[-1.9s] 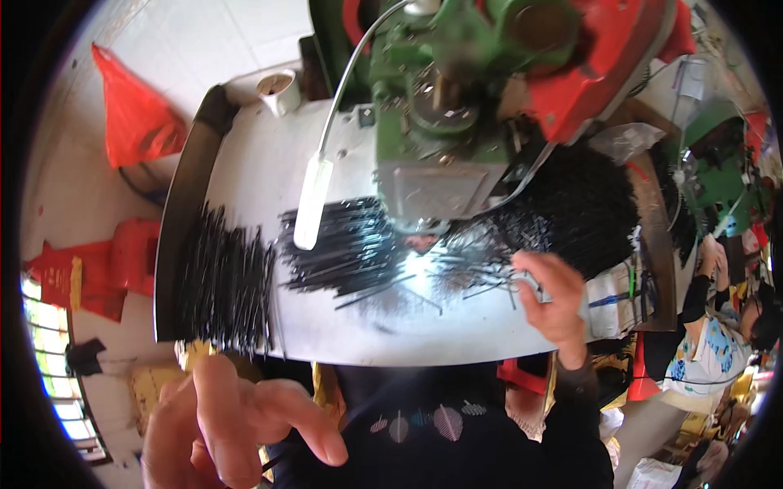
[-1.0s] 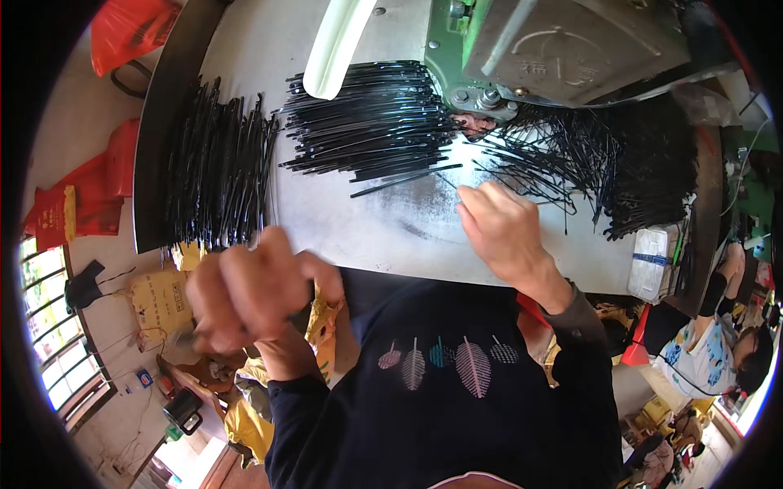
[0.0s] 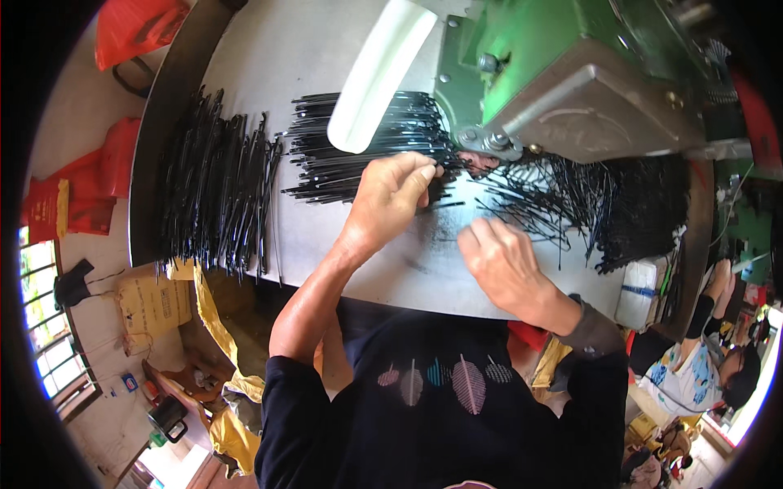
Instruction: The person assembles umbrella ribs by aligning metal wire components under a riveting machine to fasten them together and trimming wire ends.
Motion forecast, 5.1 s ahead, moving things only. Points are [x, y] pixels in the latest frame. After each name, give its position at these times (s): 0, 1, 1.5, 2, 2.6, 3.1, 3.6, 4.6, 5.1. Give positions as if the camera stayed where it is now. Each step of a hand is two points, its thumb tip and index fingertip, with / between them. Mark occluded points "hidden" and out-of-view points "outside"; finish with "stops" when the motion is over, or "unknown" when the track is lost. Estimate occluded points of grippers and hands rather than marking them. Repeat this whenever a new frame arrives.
short hooked wire: [480, 193] [487, 165] [492, 160] [501, 153] hidden hidden [481, 202] hidden hidden
black channel umbrella rib: [437, 170] [480, 154] [486, 150] [496, 148] [499, 146] [466, 237] [496, 206] [512, 176] [511, 175]
left hand: [433, 169]/[440, 174] [474, 150]/[471, 148] [479, 155]/[477, 150] [485, 156]/[481, 152] [479, 179]/[484, 156] [376, 123]/[382, 115] [448, 172]/[467, 142] [464, 172]/[477, 153] [464, 178]/[478, 144]
right hand: [478, 247]/[475, 243] [488, 169]/[490, 168] [491, 168]/[490, 167] [501, 161]/[497, 157] [504, 147]/[491, 168] [452, 248]/[455, 242] [479, 219]/[483, 218] [494, 177]/[492, 169] [495, 180]/[492, 171]

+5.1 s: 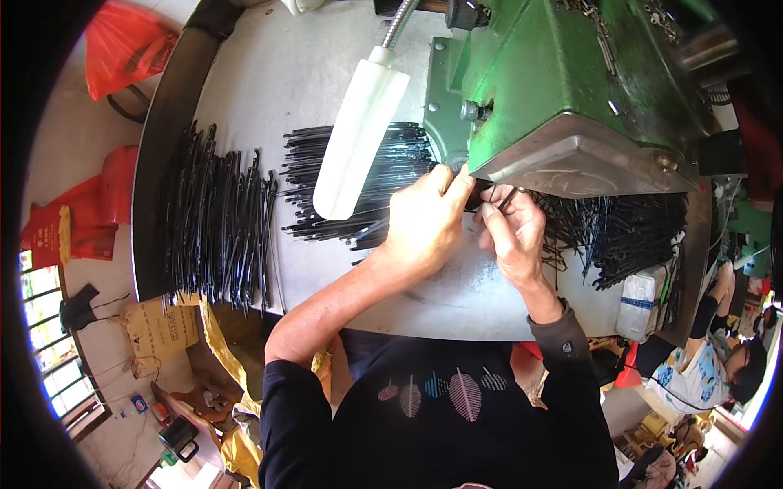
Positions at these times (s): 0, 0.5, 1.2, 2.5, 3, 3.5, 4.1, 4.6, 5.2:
black folding umbrella rib assembly: [472, 193] [468, 199] [432, 213] [463, 179] [465, 164] [464, 159] [469, 160] [467, 157] [468, 239]
left hand: [456, 209]/[468, 175] [451, 223]/[456, 190] [391, 234]/[393, 234] [424, 162]/[441, 168] [436, 155]/[452, 159] [442, 149]/[453, 161] [443, 145]/[451, 170] [445, 142]/[453, 165] [407, 196]/[421, 192]
right hand: [487, 209]/[483, 200] [503, 200]/[489, 204] [496, 195]/[469, 188] [551, 201]/[529, 188] [555, 195]/[542, 183] [560, 194]/[545, 181] [560, 194]/[544, 180] [567, 184]/[548, 169] [534, 271]/[526, 253]

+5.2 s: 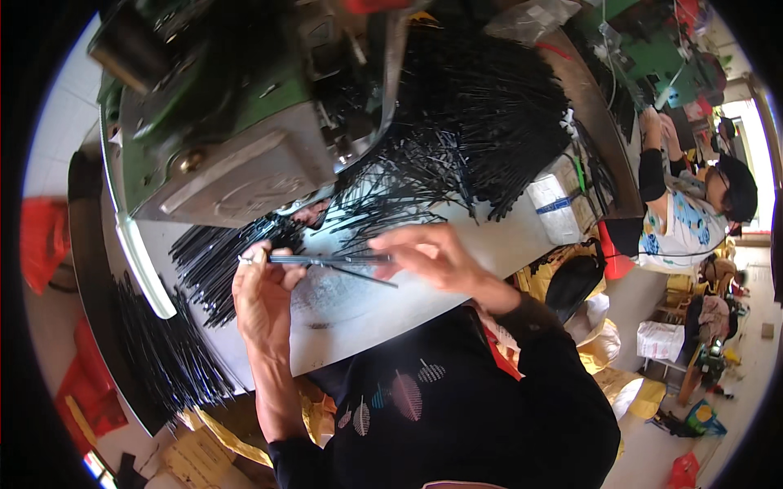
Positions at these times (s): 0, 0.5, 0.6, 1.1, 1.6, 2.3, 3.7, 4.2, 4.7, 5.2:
black folding umbrella rib assembly: [321, 259] [350, 307] [338, 316] [320, 337] [328, 340] [315, 278] [310, 279] [318, 279] [321, 285] [322, 274]
long thin black rod: hidden hidden hidden hidden hidden [385, 275] [358, 281] [351, 291] [351, 292] [350, 281]
left hand: [255, 255]/[267, 243] [313, 279]/[317, 278] [308, 284]/[312, 280] [292, 305]/[301, 303] [312, 317]/[317, 319] [313, 222]/[308, 214] [310, 211]/[303, 195] [318, 210]/[304, 199] [317, 210]/[305, 196] [311, 197]/[303, 185]
right hand: [399, 249]/[380, 238] [481, 163]/[480, 158] [481, 157]/[480, 152] [329, 273]/[316, 257] [331, 269]/[325, 257] [323, 211]/[324, 214] [325, 225]/[336, 248] [325, 251]/[339, 281] [325, 248]/[340, 278] [322, 232]/[333, 259]

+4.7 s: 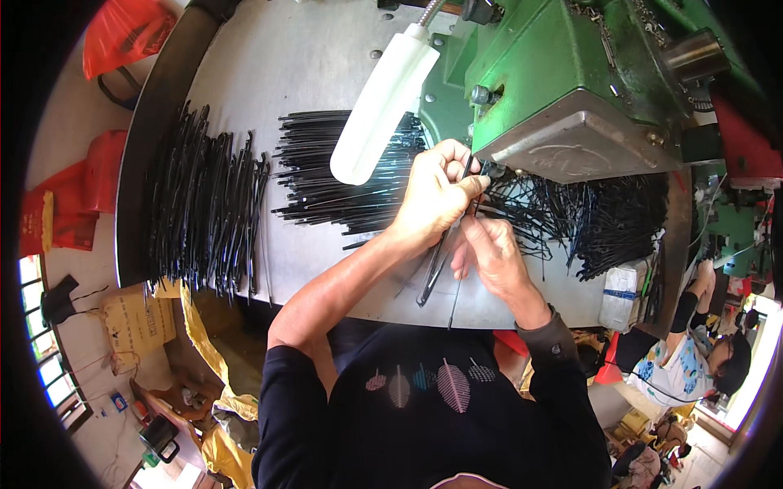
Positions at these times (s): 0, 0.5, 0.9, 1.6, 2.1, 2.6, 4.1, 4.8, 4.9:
black channel umbrella rib: [367, 242] [367, 242] [367, 242] [367, 242] [393, 237] [397, 247] [412, 203] stops
black folding umbrella rib assembly: [443, 247] [449, 238] [446, 246] [252, 207] hidden hidden hidden hidden hidden
short hooked wire: hidden hidden hidden [471, 198] [477, 207] [468, 240] [442, 264] [450, 256] [450, 256]
left hand: [489, 183]/[480, 164] [490, 169]/[485, 154] [489, 169]/[489, 169] [270, 194]/[258, 177] [393, 260]/[391, 253] [392, 257]/[396, 249] [400, 183]/[406, 182] stops
right hand: [467, 218]/[456, 251] [475, 203]/[461, 231] [482, 198]/[465, 230] [481, 209]/[482, 200] [491, 214]/[489, 206] [478, 242]/[478, 238] [446, 275]/[446, 259] [450, 267]/[453, 250] [449, 268]/[452, 251]

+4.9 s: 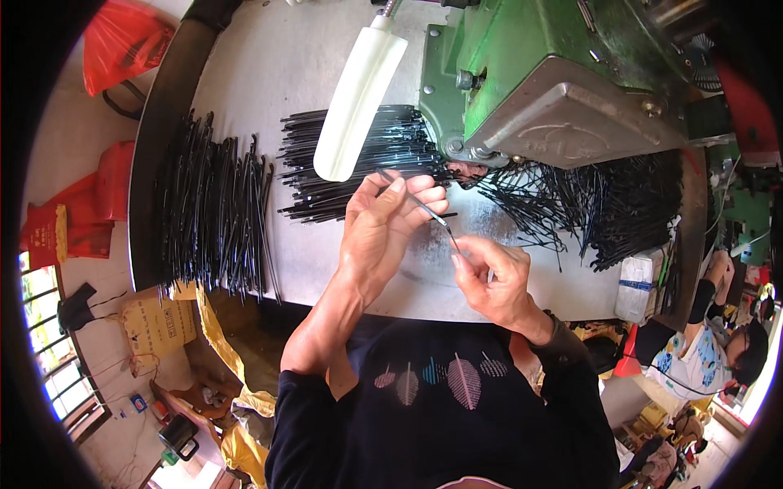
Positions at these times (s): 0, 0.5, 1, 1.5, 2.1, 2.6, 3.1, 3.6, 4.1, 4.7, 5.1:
black channel umbrella rib: [415, 198] [414, 197] [410, 196] [410, 196] [425, 209] [430, 213] [445, 183] [458, 173] [470, 159] [472, 159] [477, 164]
short hooked wire: [456, 248] [454, 245] [450, 246] [449, 232] [474, 216] [465, 214] [470, 193] [478, 177] [491, 164] stops
left hand: [400, 180]/[403, 177] [400, 179]/[404, 175] [400, 181]/[399, 172] [404, 184]/[401, 180] [422, 203]/[423, 182] [429, 205]/[441, 202] [439, 194]/[446, 178] [434, 191]/[450, 165] [458, 177]/[461, 148] [453, 181]/[460, 150] [446, 186]/[458, 157]
right hand: [456, 260]/[458, 243] [455, 258]/[457, 241] [454, 253]/[454, 240] [448, 239]/[450, 228] [467, 226]/[470, 220] [457, 227]/[458, 228] [468, 201]/[465, 193] [476, 185]/[468, 185] [491, 169]/[478, 167] [491, 169]/[478, 169] [496, 168]/[482, 179]

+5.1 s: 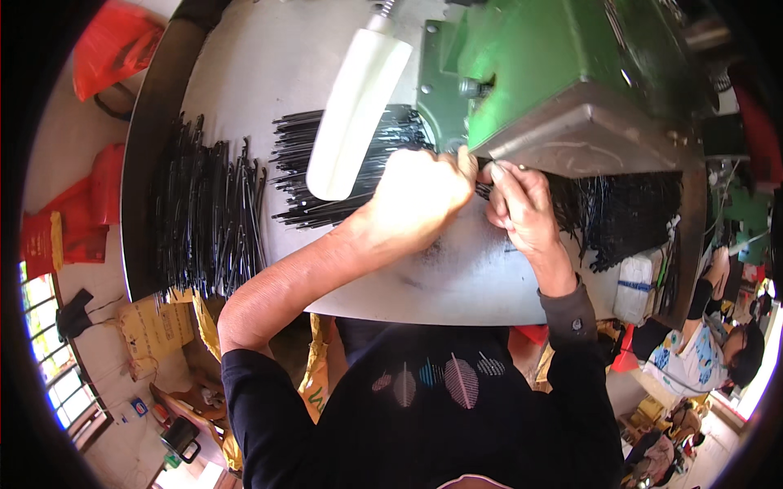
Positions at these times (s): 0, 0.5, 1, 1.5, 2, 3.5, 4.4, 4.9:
black channel umbrella rib: [475, 165] [454, 233] [444, 237] [444, 237] [444, 237] [402, 282] [488, 245] [495, 207]
short hooked wire: [493, 169] [469, 255] [469, 262] [469, 262] [469, 262] hidden hidden [479, 235]
short hooked wire: hidden [521, 248] [541, 212] [466, 193] [473, 183] hidden hidden hidden
black channel umbrella rib: hidden hidden [439, 204] [458, 173] [465, 167] hidden hidden hidden
left hand: [443, 188]/[455, 158] [432, 243]/[449, 228] [433, 219]/[442, 202] [452, 173]/[449, 175] [449, 174]/[448, 175] [373, 129]/[373, 116] [421, 167]/[449, 139] [440, 178]/[448, 163]
right hand: [494, 168]/[479, 180] [535, 247]/[536, 239] [547, 214]/[547, 210] [468, 203]/[468, 193] [471, 191]/[469, 186] [414, 273]/[401, 265] [467, 248]/[465, 243] [475, 201]/[471, 189]

